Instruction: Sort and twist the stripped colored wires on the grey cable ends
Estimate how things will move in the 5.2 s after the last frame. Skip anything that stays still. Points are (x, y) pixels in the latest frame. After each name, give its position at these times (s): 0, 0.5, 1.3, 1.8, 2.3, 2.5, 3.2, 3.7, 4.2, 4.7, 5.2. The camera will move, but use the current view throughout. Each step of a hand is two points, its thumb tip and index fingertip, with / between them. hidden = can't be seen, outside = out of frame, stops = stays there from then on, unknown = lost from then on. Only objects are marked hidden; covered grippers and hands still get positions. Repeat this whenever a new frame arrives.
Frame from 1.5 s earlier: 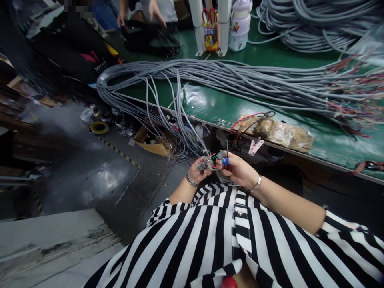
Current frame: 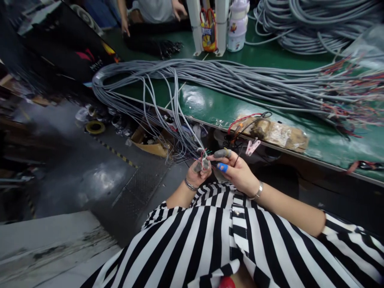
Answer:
grey cable with stripped colored wires: (198, 142) (206, 152) (206, 140) (210, 141) (210, 145) (210, 149) (194, 149) (193, 155) (195, 156) (191, 153) (192, 153)
left hand: (201, 158)/(204, 168) (215, 174)/(216, 177) (239, 155)/(238, 157) (244, 157)/(240, 159) (242, 166)/(240, 168) (237, 174)/(235, 175) (219, 160)/(219, 159) (235, 168)/(232, 164) (236, 169)/(235, 165) (233, 167)/(229, 163) (220, 171)/(216, 164)
right hand: (219, 167)/(218, 157) (225, 176)/(225, 176) (264, 140)/(255, 155) (261, 137)/(257, 152) (266, 141)/(253, 154) (264, 146)/(253, 157) (246, 179)/(242, 179) (262, 169)/(260, 157) (250, 165)/(253, 154) (243, 186)/(231, 186) (252, 172)/(245, 161)

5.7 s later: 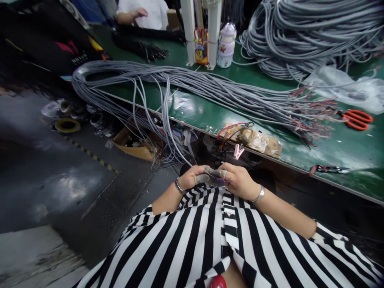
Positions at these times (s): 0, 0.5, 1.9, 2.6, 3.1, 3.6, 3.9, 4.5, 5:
grey cable with stripped colored wires: (182, 157) (191, 154) (190, 153) (184, 153) (179, 155) (183, 122) (209, 97) (193, 150) (186, 154)
left hand: (210, 179)/(212, 180) (222, 180)/(226, 177) (229, 166)/(230, 164) (207, 166)/(206, 167) (207, 162)/(207, 158) (237, 119)/(242, 116) (254, 118)/(253, 116) (224, 176)/(221, 184) (216, 174)/(213, 180)
right hand: (224, 178)/(216, 178) (252, 163)/(252, 167) (248, 146)/(237, 156) (242, 151)/(234, 159) (251, 156)/(245, 162) (287, 138)/(279, 138) (290, 138)/(283, 138) (280, 145)/(276, 141) (221, 175)/(220, 170)

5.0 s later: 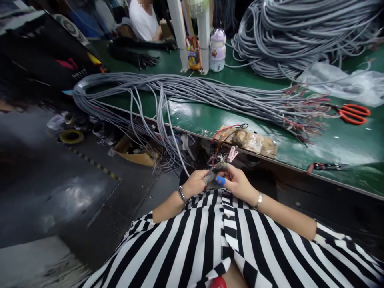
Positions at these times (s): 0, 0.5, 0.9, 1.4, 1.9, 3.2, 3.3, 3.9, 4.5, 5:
grey cable with stripped colored wires: (182, 160) (183, 161) (182, 159) (172, 158) (173, 162) (174, 143) stops
left hand: (213, 177)/(210, 184) (217, 174)/(215, 173) (213, 172)/(210, 170) (194, 164)/(193, 164) (206, 177)/(202, 173) (181, 160)/(188, 167) (182, 160)/(188, 168) (183, 164)/(189, 170) (183, 168)/(184, 178) (182, 165)/(186, 174)
right hand: (216, 179)/(216, 174) (220, 170)/(222, 168) (219, 184)/(213, 181) (215, 192)/(214, 192) (209, 175)/(209, 175) (189, 163)/(184, 161) (188, 167)/(181, 162) (187, 166)/(185, 166) (184, 162)/(187, 156) (185, 165)/(191, 159)

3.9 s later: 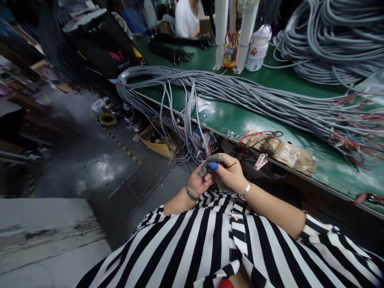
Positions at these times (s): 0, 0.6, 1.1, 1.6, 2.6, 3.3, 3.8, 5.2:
grey cable with stripped colored wires: (203, 140) (203, 139) (203, 140) (205, 145) (208, 153) (204, 157) (208, 151) (205, 153)
left hand: (206, 161)/(210, 169) (205, 165)/(204, 175) (204, 162)/(206, 171) (203, 164)/(207, 175) (227, 183)/(228, 182) (230, 176)/(226, 171) (228, 169)/(224, 164) (221, 173)/(221, 172)
right hand: (211, 164)/(209, 164) (210, 160)/(213, 155) (211, 163)/(215, 158) (221, 169)/(220, 166) (253, 172)/(255, 180) (242, 182)/(242, 183) (229, 184)/(234, 196) (231, 177)/(235, 186)

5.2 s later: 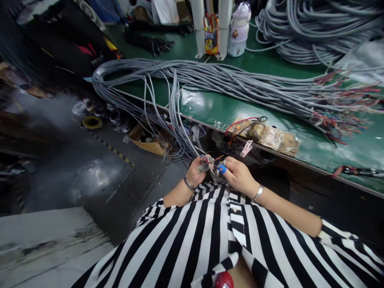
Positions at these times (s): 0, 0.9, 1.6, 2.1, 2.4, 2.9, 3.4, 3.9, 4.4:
grey cable with stripped colored wires: (192, 146) (181, 145) (186, 152) (189, 150) (188, 148) (189, 148) (186, 143) (191, 146) (196, 145)
left hand: (209, 164)/(209, 163) (199, 150)/(197, 148) (213, 168)/(215, 165) (207, 169)/(209, 166) (197, 167)/(200, 168) (197, 169)/(199, 173) (192, 157)/(196, 164) (207, 175)/(209, 172) (229, 172)/(230, 169)
right hand: (219, 166)/(224, 175) (232, 186)/(232, 190) (219, 171)/(224, 168) (215, 170)/(219, 166) (209, 162)/(212, 159) (203, 147)/(208, 146) (202, 172)/(201, 162) (214, 173)/(216, 175) (260, 155)/(256, 166)

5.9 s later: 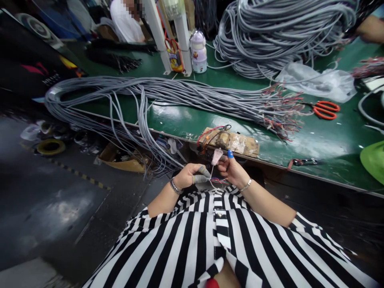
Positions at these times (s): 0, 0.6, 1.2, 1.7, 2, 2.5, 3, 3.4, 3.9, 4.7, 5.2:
grey cable with stripped colored wires: (171, 159) (163, 165) (165, 171) (165, 163) (166, 162) (167, 164) (169, 164) (167, 171) (165, 167) (167, 164) (167, 164)
left hand: (209, 180)/(209, 180) (196, 185)/(199, 182) (205, 181)/(204, 179) (204, 186)/(206, 186) (208, 171)/(209, 167) (211, 169)/(209, 170) (213, 174)/(209, 177) (205, 192)/(204, 190) (203, 183)/(206, 179) (208, 170)/(207, 172) (206, 180)/(208, 177)
right hand: (228, 149)/(220, 160) (223, 157)/(217, 167) (208, 178)/(208, 177) (223, 168)/(224, 169) (226, 151)/(222, 159) (220, 150)/(218, 159) (222, 150)/(219, 158) (225, 152)/(220, 161) (225, 149)/(219, 160) (222, 147)/(214, 158) (226, 146)/(218, 159)

